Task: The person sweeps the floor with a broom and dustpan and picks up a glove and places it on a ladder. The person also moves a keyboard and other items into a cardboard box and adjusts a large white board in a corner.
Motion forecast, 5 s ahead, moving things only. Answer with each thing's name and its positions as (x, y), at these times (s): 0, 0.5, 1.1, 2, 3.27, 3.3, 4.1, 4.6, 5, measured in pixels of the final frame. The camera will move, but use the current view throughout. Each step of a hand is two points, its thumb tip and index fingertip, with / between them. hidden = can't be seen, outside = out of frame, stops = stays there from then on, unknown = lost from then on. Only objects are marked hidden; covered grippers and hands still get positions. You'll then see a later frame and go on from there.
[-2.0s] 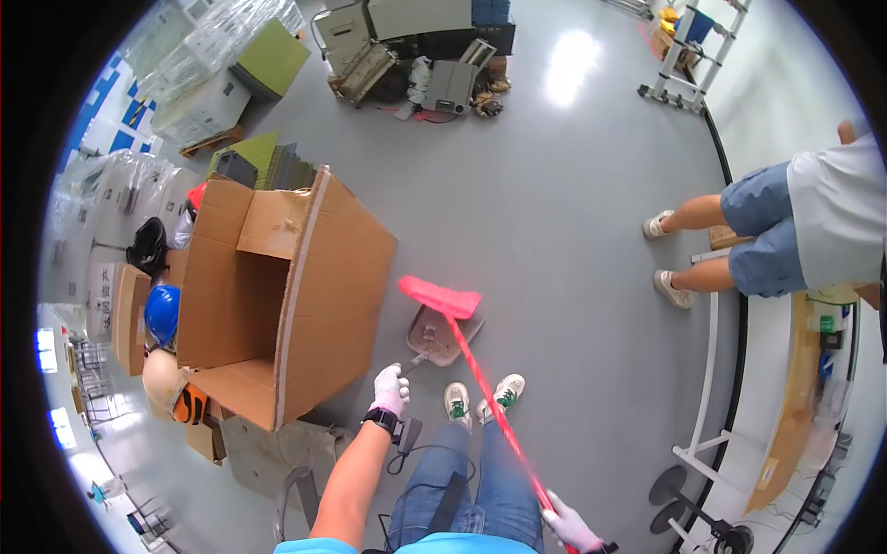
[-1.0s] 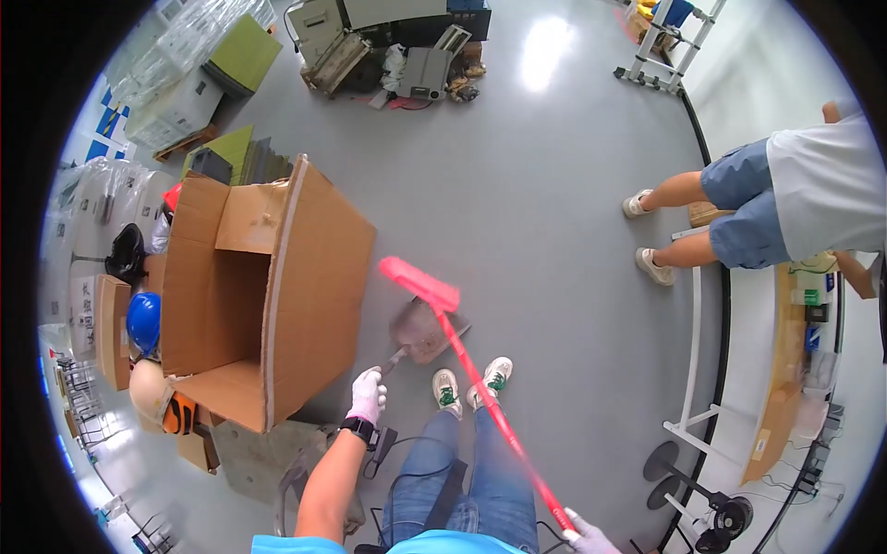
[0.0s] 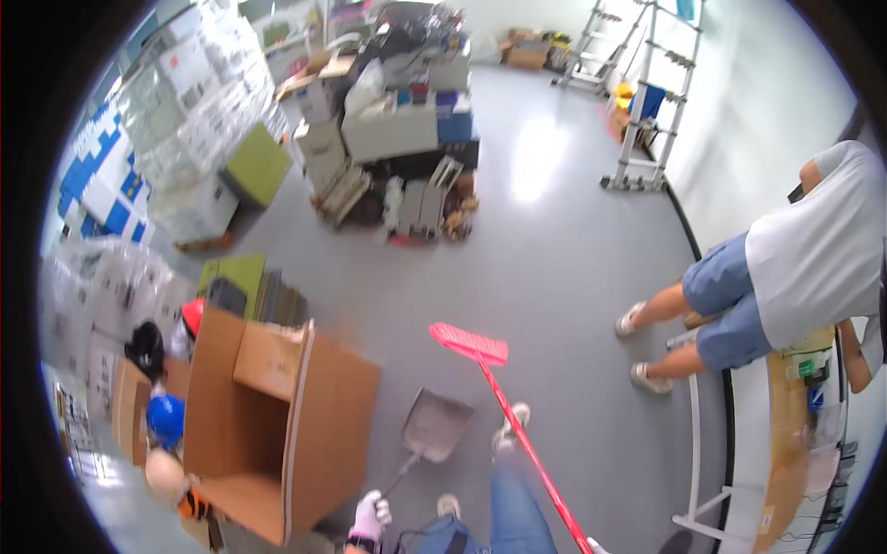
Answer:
red broom: (516, 422) (574, 285) (547, 195) (567, 106) (465, 89) (463, 90) (508, 83) hidden hidden
gray metal dustpan: (435, 427) (490, 257) (454, 198) (503, 98) hidden hidden hidden hidden hidden
left hand: (377, 494)/(374, 501) (415, 313)/(412, 324) (406, 251)/(409, 255) (570, 120)/(569, 113) (425, 75)/(424, 81) (422, 76)/(421, 82) (481, 65)/(476, 74) (460, 63)/(458, 71) (485, 35)/(483, 38)
right hand: outside/(590, 542) (645, 392)/(644, 376) (613, 234)/(617, 228) (589, 101)/(585, 107) (606, 107)/(613, 113) (607, 110)/(615, 115) (582, 94)/(582, 99) (562, 70)/(563, 76) (557, 65)/(558, 70)

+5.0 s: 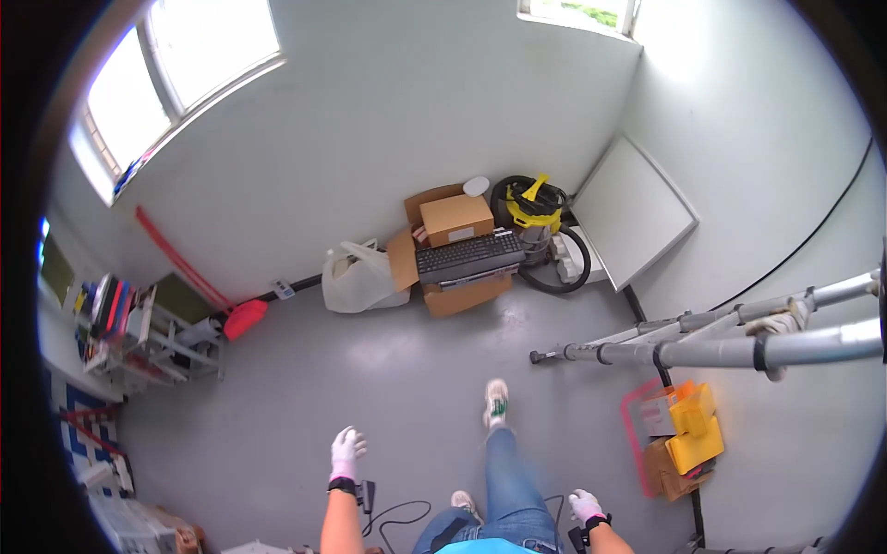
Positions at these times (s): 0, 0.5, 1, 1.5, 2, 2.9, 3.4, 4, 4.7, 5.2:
black keyboard with blue underside: (470, 258) (470, 258) (476, 255) (473, 250) (518, 246) (526, 222) stops
white desk lamp: (475, 187) (475, 187) (475, 187) (475, 187) (475, 187) (479, 188) (453, 191) (466, 188) (441, 168) (421, 197)
left hand: (351, 431)/(351, 426) (377, 407)/(379, 412) (374, 392)/(377, 396) (382, 380)/(385, 391) (395, 374)/(395, 383) (484, 208)/(471, 189) (451, 210)/(448, 187) (469, 202)/(455, 186) (443, 179)/(432, 168) (421, 208)/(413, 195)
right hand: (572, 498)/(574, 493) (554, 315)/(561, 316) (515, 264)/(527, 269) (509, 265)/(510, 269) (567, 274)/(567, 278) (565, 247)/(573, 246) (559, 245)/(569, 243) (564, 244)/(576, 243) (559, 241)/(569, 241) (559, 241)/(568, 241)

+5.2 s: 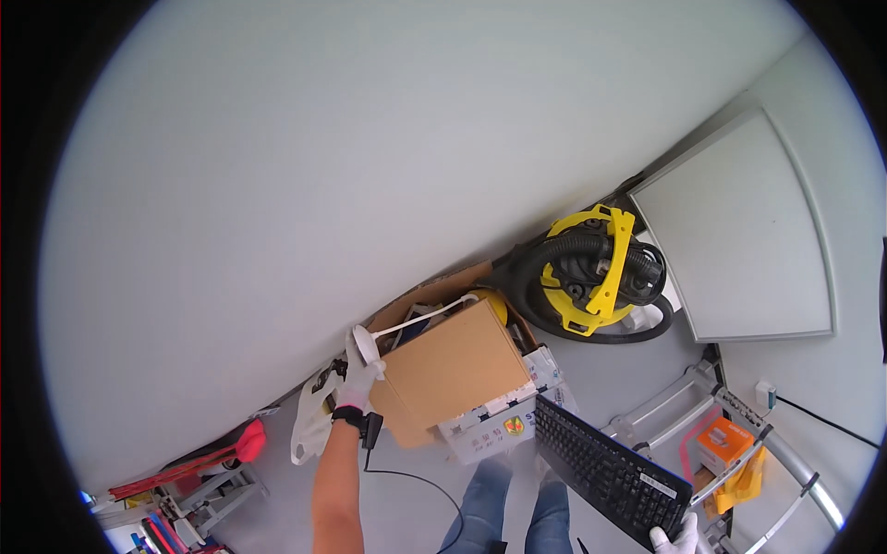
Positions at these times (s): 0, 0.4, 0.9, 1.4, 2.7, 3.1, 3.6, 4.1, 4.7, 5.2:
black keyboard with blue underside: (608, 474) (602, 476) (609, 478) (648, 444) (669, 408) (585, 379) (460, 397) (453, 380) (457, 367) (436, 360)
small flat cardboard box: (452, 364) (452, 364) (452, 364) (450, 371) (490, 429) stops
left hand: (378, 366)/(351, 328) (377, 375)/(361, 349) (390, 390)/(383, 383) (417, 411)/(424, 404) (461, 469)/(449, 448) (458, 458)/(447, 449) (373, 457)/(385, 444) (374, 424)/(375, 417) (369, 393)/(378, 402) (348, 397)/(353, 397)
right hand: (657, 531)/(671, 519) (643, 535)/(661, 505) (650, 534)/(666, 505) (704, 504)/(719, 473) (729, 491)/(756, 448) (705, 457)/(718, 410) (546, 361)/(534, 350) (542, 323)/(538, 325) (554, 308)/(552, 310) (504, 326)/(512, 282)

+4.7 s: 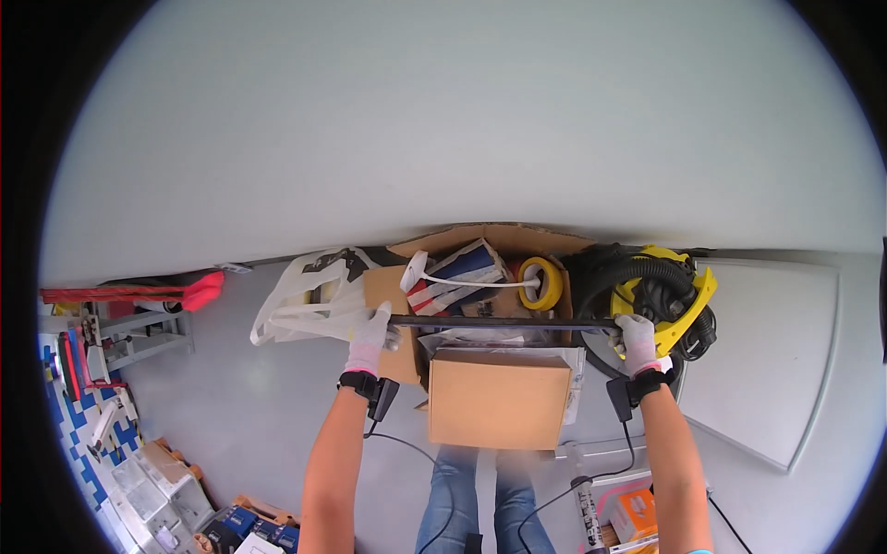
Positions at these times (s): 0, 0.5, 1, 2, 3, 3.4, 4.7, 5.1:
black keyboard with blue underside: (502, 323) (482, 304) (506, 303) stops
large whiteboard: (762, 357) (762, 357) (762, 357) (783, 366) (752, 353) (733, 348) (761, 351) (765, 349)
left hand: (388, 303)/(388, 316) (353, 295)/(357, 296) (405, 379)/(392, 356) (489, 408)/(471, 381) (505, 429)/(491, 407) (497, 402)/(491, 391) (544, 486)/(533, 475) (506, 477)/(495, 467)
right hand: (618, 317)/(614, 318) (574, 309)/(598, 273) (593, 463)/(615, 448) (786, 455)/(800, 449) (784, 421)/(787, 422) (769, 430)/(777, 423) (780, 427)/(782, 423) (783, 423)/(784, 419)

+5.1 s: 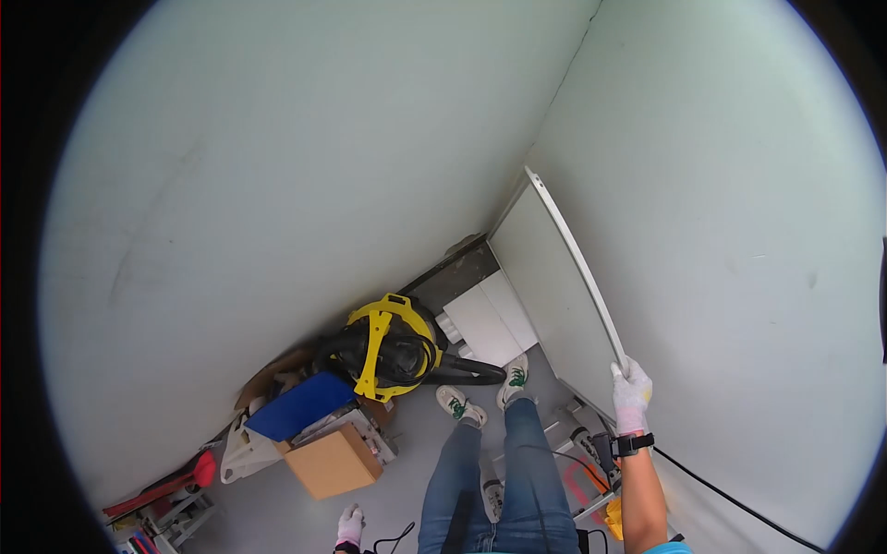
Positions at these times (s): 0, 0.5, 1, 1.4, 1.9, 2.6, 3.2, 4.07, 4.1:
large whiteboard: (557, 294) (550, 285) (553, 272) (558, 268) (558, 265) (563, 269) (574, 271) (562, 279) (561, 279)
left hand: (359, 509)/(358, 504) (383, 514)/(381, 508) (390, 514)/(388, 509) (392, 513)/(390, 507) (396, 506)/(395, 501) (405, 505)/(404, 500) (406, 499)/(403, 493) stops
right hand: (615, 366)/(622, 358) (615, 353)/(622, 343) (619, 332)/(625, 324) (626, 325)/(631, 317) (631, 325)/(639, 315) (628, 330)/(630, 312) (624, 361)/(626, 354) (645, 395)/(641, 396) (646, 395)/(642, 396)

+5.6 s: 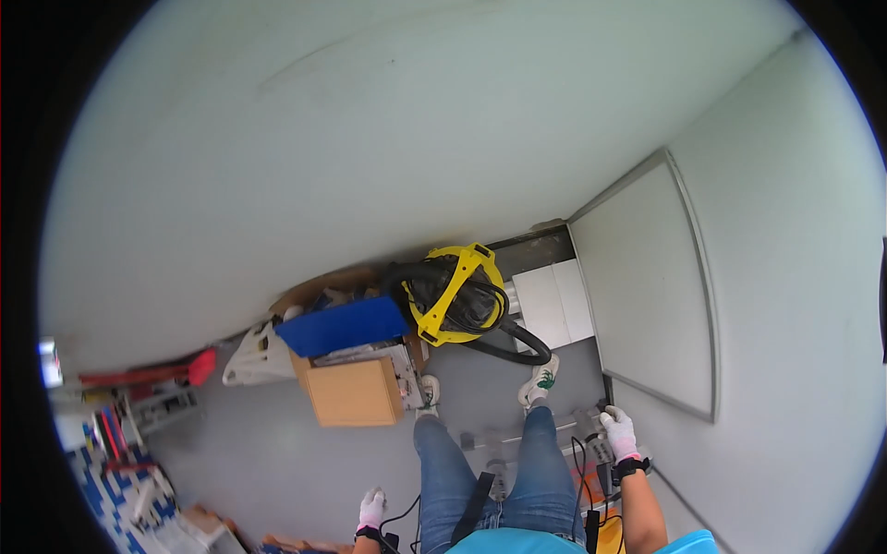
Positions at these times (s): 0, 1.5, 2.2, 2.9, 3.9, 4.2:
silver telescopic ladder: (541, 464) (541, 464) (541, 464) (589, 553) (716, 539) (712, 542)
left hand: (381, 492)/(381, 488) (337, 449)/(339, 446) (604, 540)/(616, 522) (626, 550)/(614, 546) outside outside
right hand: (603, 415)/(606, 408) outside outside outside outside outside

